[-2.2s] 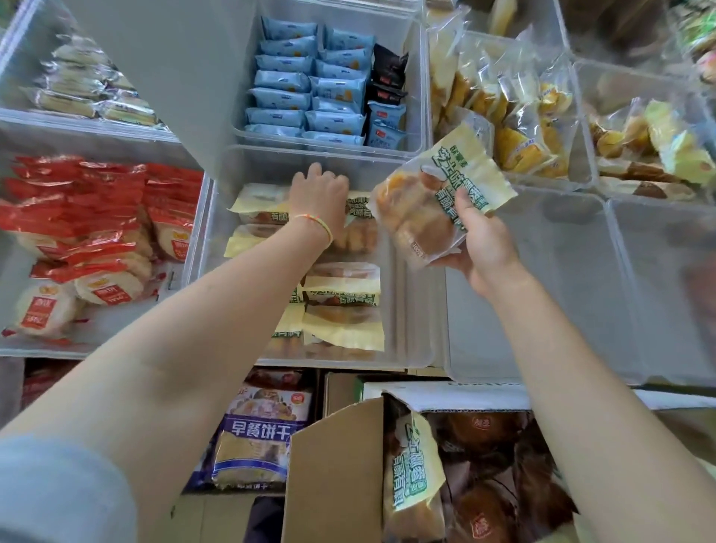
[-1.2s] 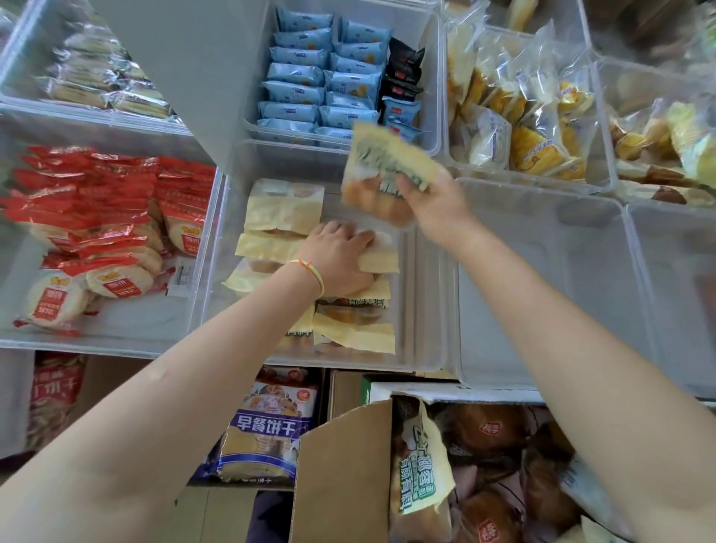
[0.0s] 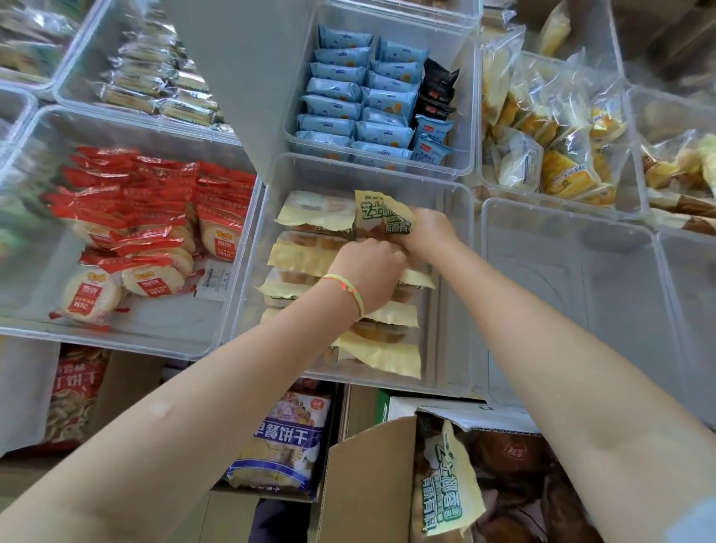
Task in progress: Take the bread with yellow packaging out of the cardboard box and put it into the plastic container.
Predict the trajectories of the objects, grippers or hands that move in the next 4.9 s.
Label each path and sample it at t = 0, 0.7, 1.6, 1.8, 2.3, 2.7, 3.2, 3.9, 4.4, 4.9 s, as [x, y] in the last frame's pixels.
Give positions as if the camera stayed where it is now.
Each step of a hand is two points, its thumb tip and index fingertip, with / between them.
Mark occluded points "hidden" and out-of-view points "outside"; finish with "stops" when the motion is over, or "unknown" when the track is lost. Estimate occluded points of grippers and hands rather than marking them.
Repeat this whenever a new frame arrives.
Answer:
yellow bread packet: [381, 217] [396, 226] stops
yellow bread packet: [445, 489] [445, 489] [446, 514] [447, 516] [485, 445] [348, 304] [329, 149] [326, 178] [325, 195] [315, 188]
left hand: [390, 270]/[394, 254] [367, 261]/[377, 245] [430, 426]/[426, 447] [438, 450]/[450, 436] [476, 510]/[493, 460] [297, 293]/[314, 297] [273, 262]/[275, 226] [272, 215]/[272, 199] [271, 220]/[257, 207] [288, 229]/[279, 219]
right hand: [388, 229]/[395, 225] [401, 254]/[396, 257] [452, 500]/[481, 522] [462, 510]/outside [596, 434]/[553, 419] [350, 341]/[373, 301] [318, 170]/[332, 153] [319, 194]/[334, 175] [321, 213]/[337, 192] [309, 205]/[335, 185]

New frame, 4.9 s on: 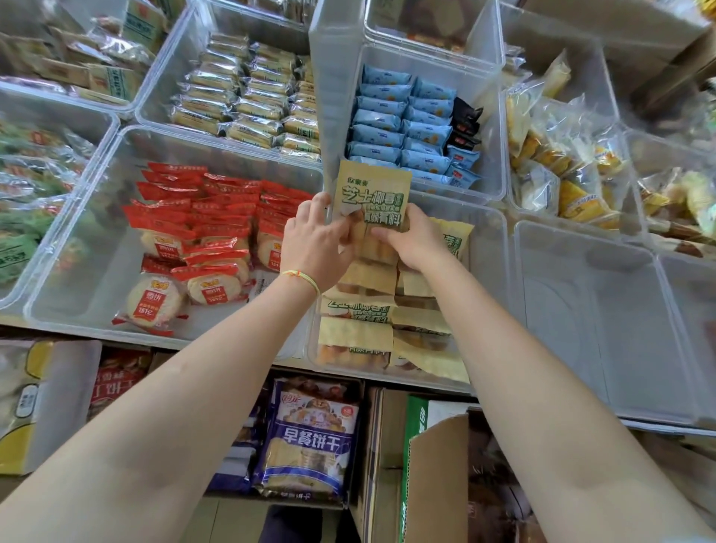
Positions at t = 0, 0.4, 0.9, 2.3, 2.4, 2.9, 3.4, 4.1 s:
yellow bread packet: hidden hidden hidden [629, 485] [630, 501] [471, 363] [446, 250] [457, 253]
left hand: [350, 245]/[339, 236] [355, 256]/[341, 252] [526, 407]/[510, 446] outside/[692, 513] outside/[693, 511] [420, 317]/[448, 331] [368, 270]/[363, 270] [363, 241]/[369, 234]
right hand: [371, 224]/[390, 207] [407, 228]/[424, 213] [579, 424]/[569, 472] outside outside [534, 426]/[509, 381] [464, 258]/[447, 258] [469, 262]/[459, 254]

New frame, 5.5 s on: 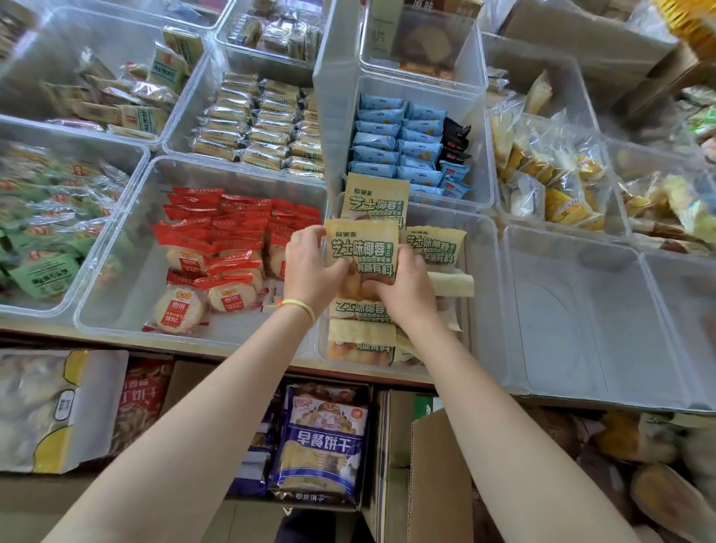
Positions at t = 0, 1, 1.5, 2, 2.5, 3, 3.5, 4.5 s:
yellow bread packet: hidden hidden hidden outside outside outside [497, 352] [367, 293]
left hand: [344, 257]/[325, 235] [350, 256]/[330, 228] [575, 391]/[573, 407] outside outside outside/[685, 422] [455, 371]/[426, 326] [359, 310]/[330, 256]
right hand: [365, 282]/[393, 251] [425, 269]/[433, 247] [588, 412]/[590, 428] outside outside outside [521, 325]/[492, 321] [374, 285]/[369, 275]

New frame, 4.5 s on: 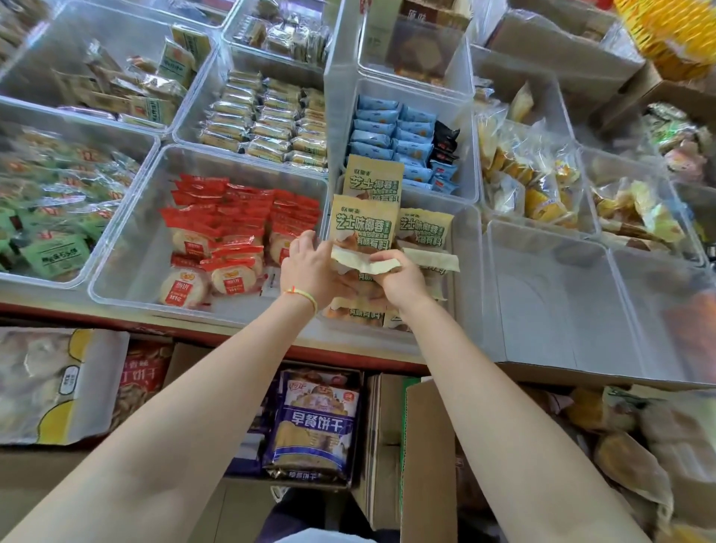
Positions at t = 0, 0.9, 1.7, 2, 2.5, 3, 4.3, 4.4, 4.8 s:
yellow bread packet: [364, 275] [359, 285] [350, 299] [350, 299] [350, 299] [350, 299] [349, 252] [338, 245] [363, 260]
yellow bread packet: [569, 532] [569, 532] [569, 532] [569, 532] [586, 536] [617, 468] [408, 279] [389, 266] [358, 292]
left hand: [356, 292]/[329, 242] [355, 298]/[322, 251] [536, 374]/[527, 377] [601, 463]/[582, 453] [605, 538]/[581, 507] [639, 439]/[629, 444] [345, 232]/[344, 227] [342, 230]/[341, 225] [340, 260]/[346, 250]
right hand: [370, 269]/[366, 259] [374, 275]/[382, 270] [545, 401]/[538, 412] [615, 476]/[611, 466] [612, 528]/[592, 498] [662, 449]/[646, 440] [424, 251]/[414, 251] [407, 238]/[397, 242] [368, 281]/[382, 280]

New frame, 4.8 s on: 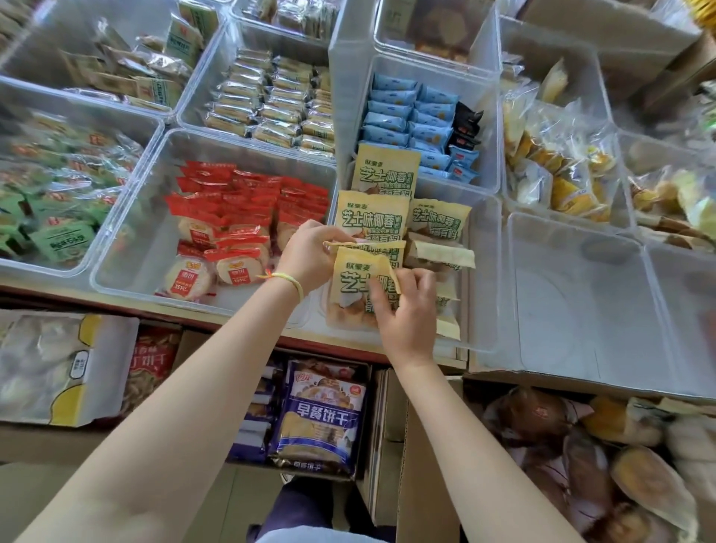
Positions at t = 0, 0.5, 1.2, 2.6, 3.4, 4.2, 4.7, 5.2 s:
yellow bread packet: [371, 253] [371, 238] [368, 252] stops
yellow bread packet: [364, 288] [361, 277] [368, 289] [334, 284] stops
yellow bread packet: [694, 448] [694, 448] [694, 448] outside [649, 382] [493, 227] [460, 169] [487, 145]
left hand: [346, 253]/[352, 242] [335, 239]/[340, 231] [369, 294]/[342, 255] outside [714, 425]/[661, 396] [476, 208]/[478, 201] [440, 236]/[437, 231] [446, 230]/[443, 216]
right hand: [374, 278]/[390, 276] [342, 312]/[388, 265] [361, 312]/[399, 270] outside outside [526, 214]/[519, 228] [485, 156]/[476, 169] [516, 134]/[502, 139]

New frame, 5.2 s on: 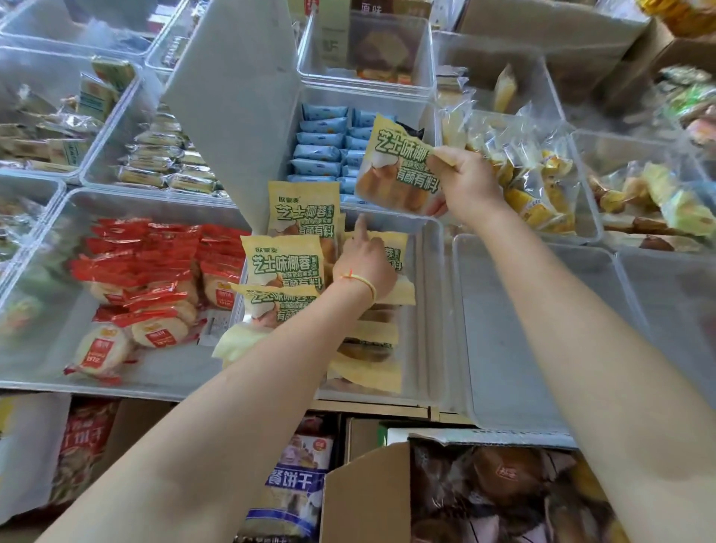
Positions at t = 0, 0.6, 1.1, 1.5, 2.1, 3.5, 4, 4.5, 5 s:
yellow bread packet: [402, 169] [380, 204] [381, 206] [376, 224] [376, 234] [386, 231] stops
yellow bread packet: [622, 457] [622, 457] [622, 457] [622, 457] [622, 457] [622, 457] [626, 453] [701, 497] [535, 406]
left hand: [377, 264]/[377, 247] [377, 264]/[369, 248] [382, 263]/[369, 213] [377, 257]/[368, 228] [383, 269]/[367, 237] outside [680, 508]/[636, 454] outside [579, 434]/[574, 430]
right hand: [427, 154]/[410, 161] [406, 192]/[397, 202] [420, 209]/[401, 207] [394, 233]/[393, 213] [401, 219]/[400, 240] outside/[662, 498] [685, 474]/[679, 451] outside [633, 354]/[649, 375]

